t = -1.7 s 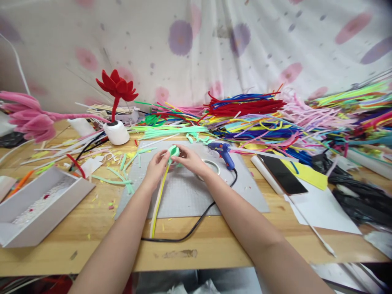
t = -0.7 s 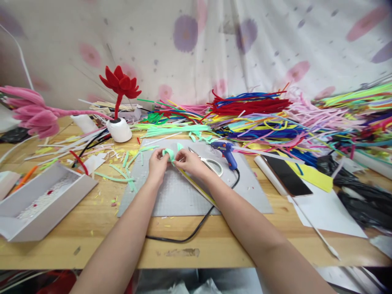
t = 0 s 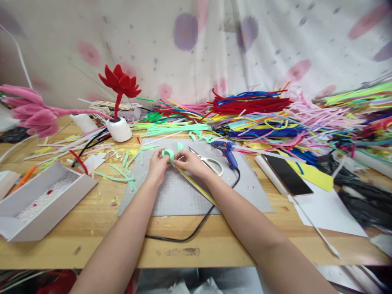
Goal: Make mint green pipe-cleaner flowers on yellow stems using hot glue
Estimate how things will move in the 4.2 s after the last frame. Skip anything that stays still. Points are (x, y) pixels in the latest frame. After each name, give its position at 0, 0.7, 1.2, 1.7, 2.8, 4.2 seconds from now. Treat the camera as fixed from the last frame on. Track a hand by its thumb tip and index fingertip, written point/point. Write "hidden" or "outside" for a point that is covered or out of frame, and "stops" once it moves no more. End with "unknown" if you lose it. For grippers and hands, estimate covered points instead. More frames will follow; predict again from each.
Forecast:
left hand: (172, 157)/(168, 150) (174, 157)/(170, 152) (176, 155)/(171, 152) (176, 152)/(170, 150) (162, 143)/(169, 146) (175, 157)/(174, 152)
right hand: (172, 162)/(175, 162) (175, 161)/(176, 162) (174, 160)/(177, 160) (173, 160)/(176, 160) (171, 158)/(177, 157) (221, 161)/(227, 158)

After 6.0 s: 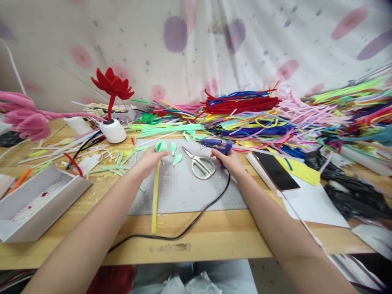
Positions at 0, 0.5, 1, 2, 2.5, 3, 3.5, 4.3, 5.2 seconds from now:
mint green flower on yellow stem: (160, 149) (164, 153) (169, 156) (168, 155) (166, 152) (164, 152) (164, 151) (167, 149) (163, 149)
blue hot glue gun: (219, 145) (217, 145) (200, 142) (201, 142) (212, 144) (211, 145) (209, 148) stops
left hand: (170, 153)/(164, 150) (171, 154)/(169, 155) (169, 152)/(171, 155) (167, 159)/(163, 153) (163, 157)/(164, 157) (166, 157)/(164, 160) (165, 156)/(164, 159) (167, 153)/(170, 157) (164, 155)/(169, 156)
right hand: (212, 149)/(212, 156) (211, 150)/(212, 156) (195, 148)/(200, 155) (197, 146)/(201, 152) (207, 148)/(210, 148) (206, 150)/(210, 151) (206, 167)/(216, 164) (166, 150)/(164, 143) (161, 146)/(159, 149)

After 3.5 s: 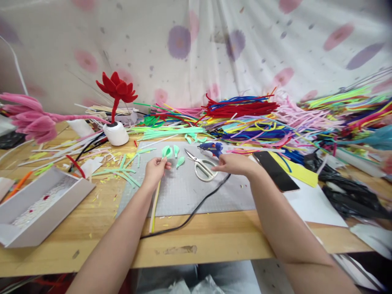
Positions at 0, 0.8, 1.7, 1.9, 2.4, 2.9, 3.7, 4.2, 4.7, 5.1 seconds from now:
blue hot glue gun: (214, 149) (214, 149) (214, 149) (214, 149) (214, 149) (214, 149) (214, 149) (212, 146) (197, 151) (197, 151)
right hand: (209, 169)/(218, 166) (169, 153)/(167, 145) (166, 149)/(164, 151) (166, 150)/(162, 152) (166, 151)/(159, 144) (167, 152)/(159, 148) (215, 161)/(224, 163) (206, 151)/(207, 155) (192, 156)/(195, 159) (192, 156)/(196, 159)

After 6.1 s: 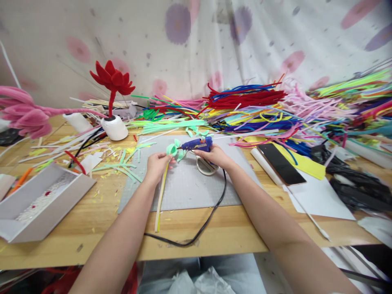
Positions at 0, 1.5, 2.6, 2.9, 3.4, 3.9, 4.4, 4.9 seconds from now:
right hand: (194, 151)/(199, 155) (194, 152)/(198, 155) (195, 152)/(197, 153) (196, 151)/(198, 152) (195, 152)/(195, 151) (192, 154)/(192, 152) (196, 152)/(196, 151) (193, 153)/(192, 151)

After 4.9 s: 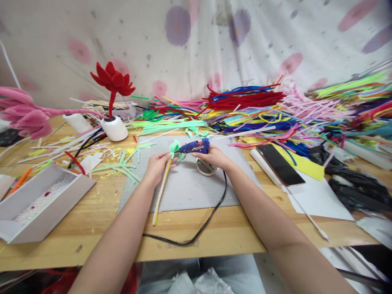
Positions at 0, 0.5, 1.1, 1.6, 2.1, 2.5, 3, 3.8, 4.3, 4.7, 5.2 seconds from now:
mint green flower on yellow stem: (174, 148) (174, 148) (174, 148) (174, 148) (174, 148) (174, 149) (172, 147) (164, 144) (169, 145) (174, 148) (172, 144)
blue hot glue gun: (196, 147) (194, 149) (195, 149) (196, 147) (198, 145) (202, 144) (232, 136) (228, 144) stops
mint green pipe-cleaner petal: (181, 157) (181, 157) (181, 157) (181, 157) (181, 157) (181, 157) (181, 157) (181, 157) (182, 155) (189, 147) (189, 151)
left hand: (172, 155)/(173, 154) (173, 154)/(174, 153) (172, 154)/(174, 153) (172, 154)/(173, 154) (171, 155)/(173, 154) (171, 155)/(173, 154) (168, 153)/(171, 152) (162, 150)/(165, 150) (168, 151)/(167, 148) (173, 156)/(172, 151) (167, 154)/(167, 147)
right hand: (193, 154)/(192, 152) (191, 157)/(191, 155) (192, 156)/(191, 153) (192, 155)/(192, 152) (195, 153)/(194, 151) (198, 151)/(198, 149) (223, 139)/(224, 146) (222, 160)/(230, 161) (183, 153)/(185, 154) (188, 148)/(192, 148) (189, 151)/(191, 149)

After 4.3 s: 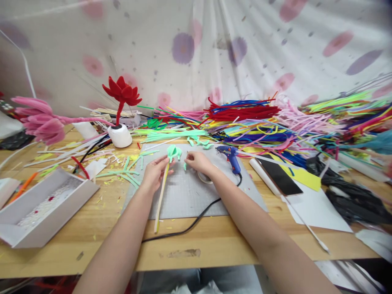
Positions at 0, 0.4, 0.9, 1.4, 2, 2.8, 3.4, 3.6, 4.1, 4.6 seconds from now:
mint green flower on yellow stem: (172, 153) (178, 156) (176, 152) (173, 143) (176, 154) stops
mint green pipe-cleaner petal: (186, 163) (192, 156) (193, 160) (189, 148) (186, 155) stops
left hand: (171, 159)/(170, 156) (177, 164)/(175, 159) (171, 161)/(171, 155) (170, 150)/(168, 144) (172, 160)/(171, 155) (173, 162)/(173, 157) stops
right hand: (185, 161)/(187, 162) (191, 156)/(195, 157) (192, 160)/(193, 158) (191, 151)/(191, 150) (186, 160)/(191, 165) (186, 161)/(192, 164) (185, 163)/(192, 165) (185, 163)/(192, 165) (184, 162)/(190, 166) (182, 161)/(186, 167)

